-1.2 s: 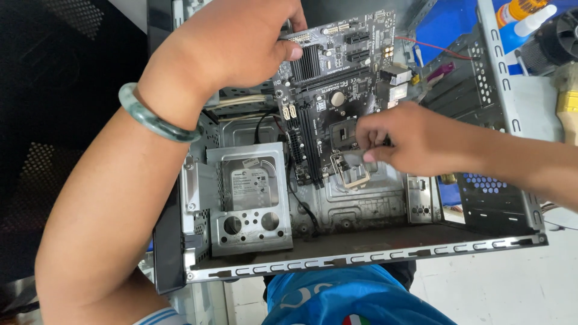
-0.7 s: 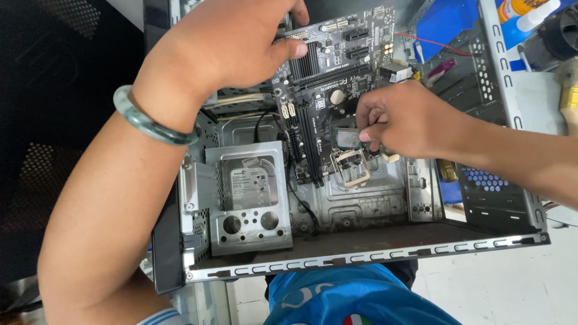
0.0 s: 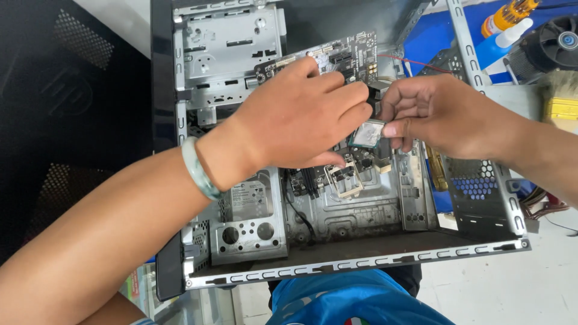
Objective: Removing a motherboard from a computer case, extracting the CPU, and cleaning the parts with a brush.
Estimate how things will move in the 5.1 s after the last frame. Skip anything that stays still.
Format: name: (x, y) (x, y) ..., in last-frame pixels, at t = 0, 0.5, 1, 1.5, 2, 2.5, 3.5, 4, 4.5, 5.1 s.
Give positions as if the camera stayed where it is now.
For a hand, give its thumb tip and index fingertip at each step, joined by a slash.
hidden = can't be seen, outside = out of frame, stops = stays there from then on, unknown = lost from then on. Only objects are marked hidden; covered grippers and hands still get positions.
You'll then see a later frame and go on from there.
black motherboard: (325, 113) (325, 113) (325, 113) (325, 113) (325, 113) (325, 113) (325, 113) (325, 113) (328, 112) (337, 123)
square CPU chip: (368, 135) (363, 132) (365, 128) (364, 123) (367, 127) (374, 113) (381, 138) (348, 159) (346, 153) (357, 167)
left hand: (342, 166)/(346, 109) (349, 150)/(340, 113) (353, 145)/(341, 110) (350, 142)/(342, 104) (365, 131)/(354, 110) (356, 105)/(343, 106) (366, 112)/(334, 126) (340, 149)/(327, 109) (293, 131)/(297, 128) (329, 54)/(311, 70)
right hand: (383, 131)/(385, 129) (376, 142)/(378, 123) (374, 135)/(386, 112) (375, 140)/(385, 111) (379, 140)/(370, 137) (388, 120)/(370, 135) (394, 152)/(364, 140) (369, 166)/(366, 147) (359, 163)/(352, 135) (375, 178)/(370, 155)

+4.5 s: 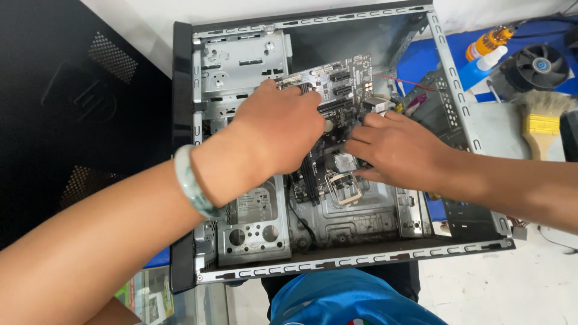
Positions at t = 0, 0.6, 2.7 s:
black motherboard: (329, 125) (337, 134) (376, 97)
square CPU chip: (345, 162) (356, 174) (419, 116)
left hand: (298, 140)/(301, 138) (331, 73)/(314, 87) unknown
right hand: (357, 172)/(350, 146) (372, 184)/(368, 163) (421, 138)/(428, 113)

